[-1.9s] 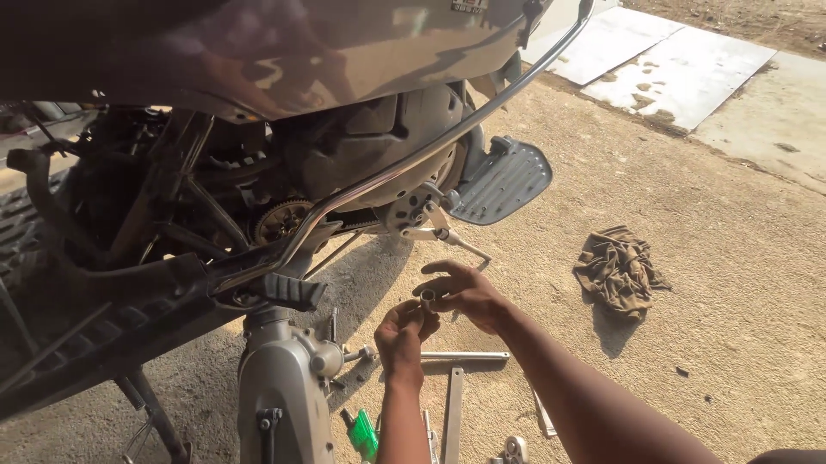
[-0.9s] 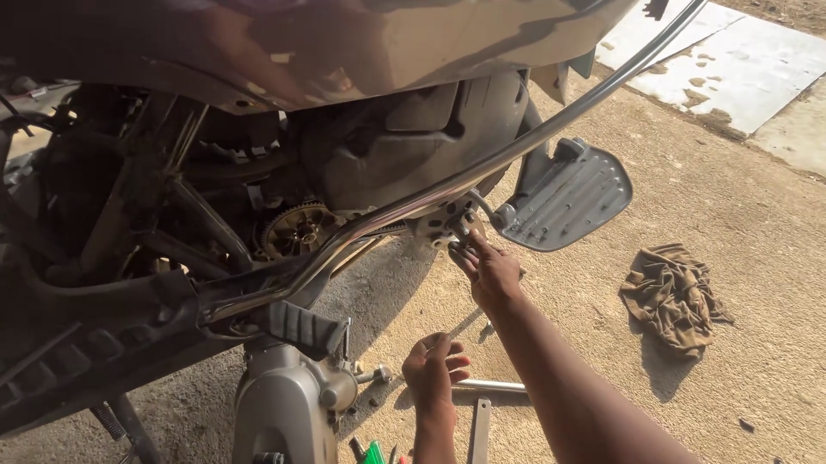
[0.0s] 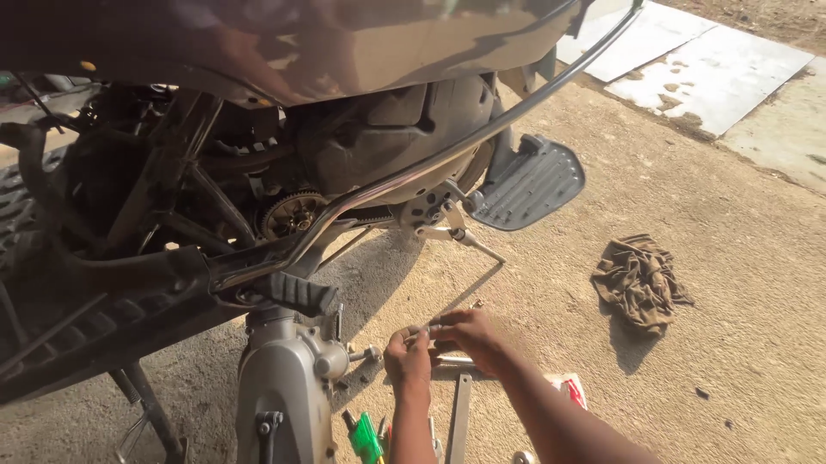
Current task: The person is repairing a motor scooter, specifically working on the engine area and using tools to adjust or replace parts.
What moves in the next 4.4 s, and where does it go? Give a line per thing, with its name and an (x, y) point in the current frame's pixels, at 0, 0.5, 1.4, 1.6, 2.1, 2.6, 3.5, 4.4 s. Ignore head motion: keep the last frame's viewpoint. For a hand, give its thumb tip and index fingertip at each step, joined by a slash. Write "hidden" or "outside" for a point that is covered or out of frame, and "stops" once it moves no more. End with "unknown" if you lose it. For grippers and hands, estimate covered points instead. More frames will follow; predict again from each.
small steel socket: (432, 331) (447, 365) (454, 370) (454, 369) (452, 368) (453, 370) (457, 369) (467, 276)
left hand: (420, 327)/(423, 326) (437, 369)/(438, 354) (444, 384)/(447, 361) (444, 384)/(448, 361) (443, 378)/(444, 358) (445, 381)/(445, 356) (447, 374)/(445, 356) (460, 281)/(455, 273)
right hand: (433, 334)/(428, 327) (459, 371)/(447, 352) (469, 369)/(458, 353) (469, 370)/(458, 354) (470, 370)/(458, 356) (472, 364)/(460, 354) (476, 368)/(462, 354) (478, 268)/(465, 269)

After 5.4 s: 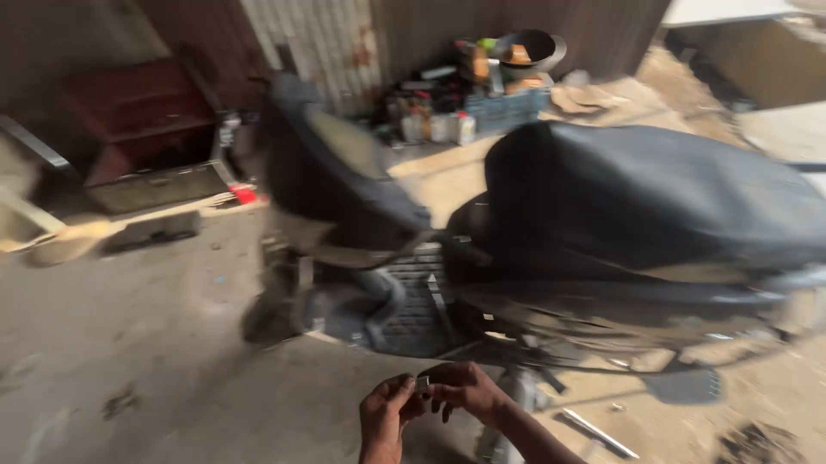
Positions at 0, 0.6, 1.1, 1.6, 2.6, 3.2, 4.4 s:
small steel socket: (422, 385) (168, 310) (72, 222) (53, 200) (169, 236) (246, 256) hidden
black plastic socket set case: (152, 232) (152, 232) (152, 232) (152, 232) (152, 232) (229, 265) (247, 224)
left hand: (410, 378)/(414, 376) (148, 320)/(155, 310) (57, 230)/(64, 221) (38, 202)/(46, 194) (160, 247)/(165, 247) (234, 280)/(237, 277) (237, 212)/(236, 211)
right hand: (432, 379)/(424, 373) (182, 306)/(178, 301) (86, 226)/(81, 221) (60, 201)/(65, 199) (167, 235)/(169, 239) (245, 251)/(246, 254) (261, 247)/(264, 242)

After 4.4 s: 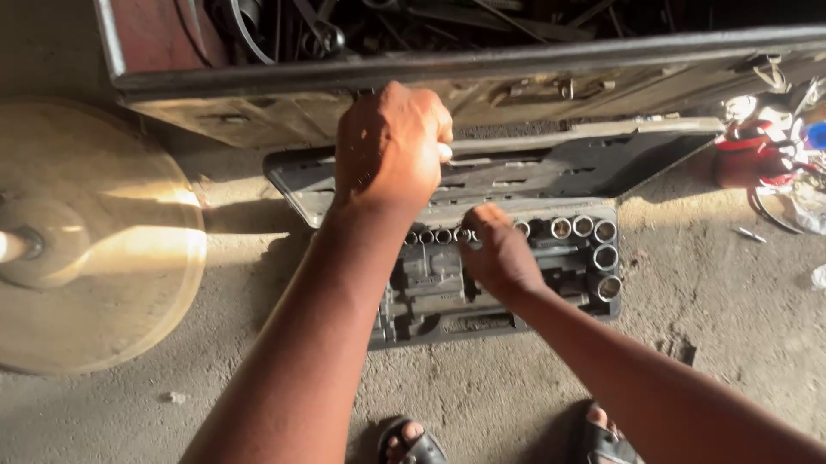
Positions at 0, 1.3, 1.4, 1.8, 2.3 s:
right hand: (451, 247)/(461, 233) outside/(130, 373) unknown

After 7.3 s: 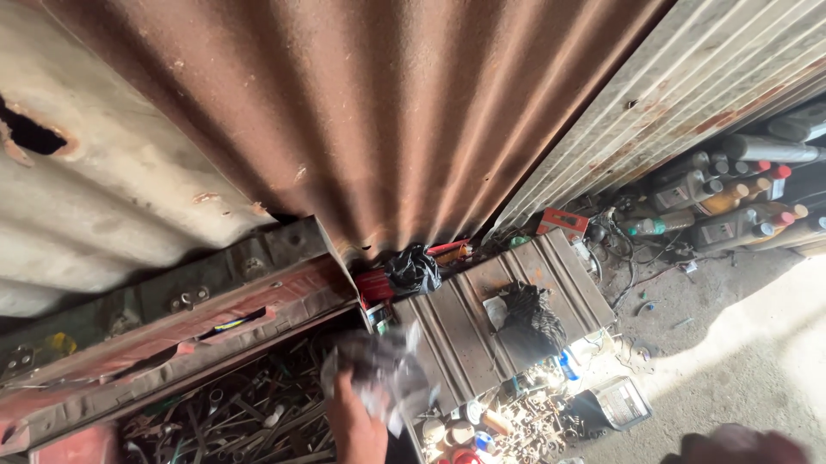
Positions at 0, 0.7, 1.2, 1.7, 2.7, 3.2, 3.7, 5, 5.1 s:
crumpled clear plastic bag: (381, 367) (358, 331) (358, 331) (358, 331) hidden hidden hidden hidden hidden

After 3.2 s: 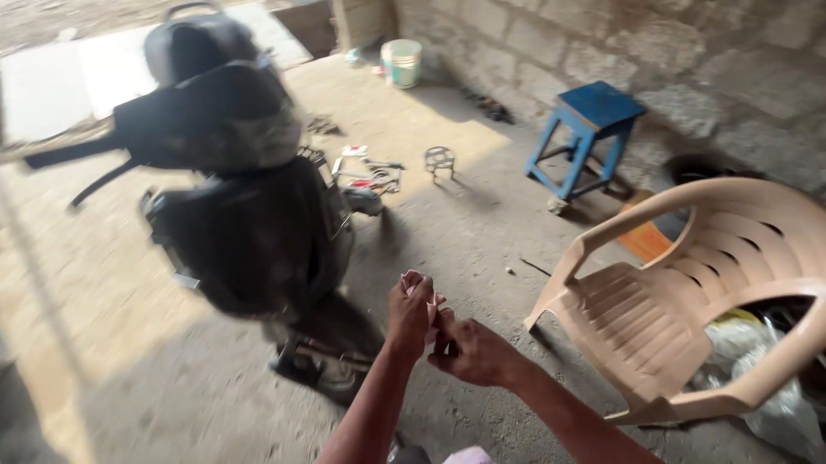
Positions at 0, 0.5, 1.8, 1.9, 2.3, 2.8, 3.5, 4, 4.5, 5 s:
small pink cloth: (430, 313) (501, 200) (465, 73) (457, 74) outside outside outside (393, 50) (387, 99) (382, 137)
left hand: (426, 274)/(428, 281) (491, 159)/(495, 165) (465, 67)/(468, 73) (457, 54)/(461, 58) outside outside outside unknown
right hand: (435, 351)/(434, 330) (498, 180)/(503, 157) (480, 68)/(472, 64) (477, 47)/(467, 40) outside outside outside unknown

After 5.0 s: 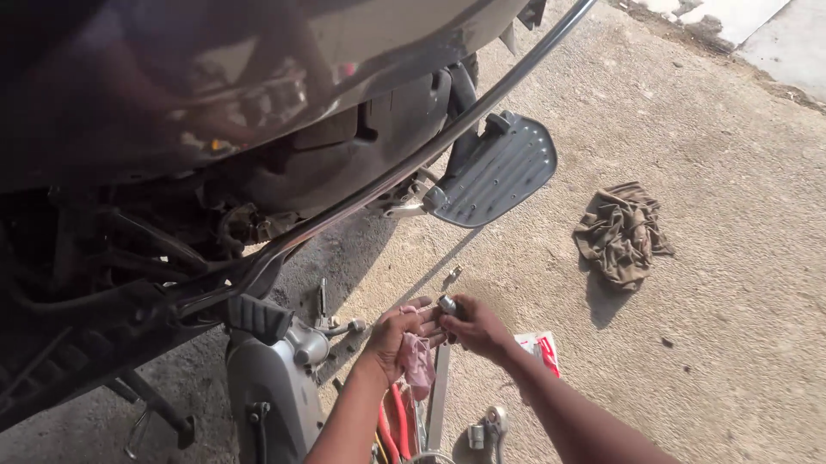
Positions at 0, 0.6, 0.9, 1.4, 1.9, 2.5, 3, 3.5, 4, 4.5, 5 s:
steel socket: (448, 305) (427, 213) (414, 214) hidden hidden hidden hidden hidden hidden hidden hidden
small pink cloth: (417, 362) (391, 345) (394, 347) (397, 342) (386, 340) (372, 370) (386, 347) (435, 343) (423, 339) (447, 311) (418, 323)
long steel socket handle bar: (428, 298) (428, 298) (428, 298) (428, 298) (431, 346) (430, 349) (407, 334) (423, 310) (415, 319) (435, 302) (439, 278)
left hand: (419, 318)/(429, 295) (410, 320)/(412, 304) (407, 310)/(414, 301) (409, 314)/(413, 310) (396, 319)/(396, 308) (382, 350)/(385, 342) (389, 340)/(384, 318) (437, 297)/(440, 312) (428, 298)/(431, 314) (446, 271)/(445, 285) (412, 277)/(420, 301)
right hand: (443, 311)/(441, 306) (423, 222)/(423, 223) (412, 217)/(416, 218) (406, 219)/(411, 228) (452, 360)/(460, 363) (484, 349)/(476, 328) (451, 325)/(451, 326) (449, 266)/(457, 267) (489, 300)/(492, 302) (475, 306)/(460, 336) (459, 315)/(467, 332)

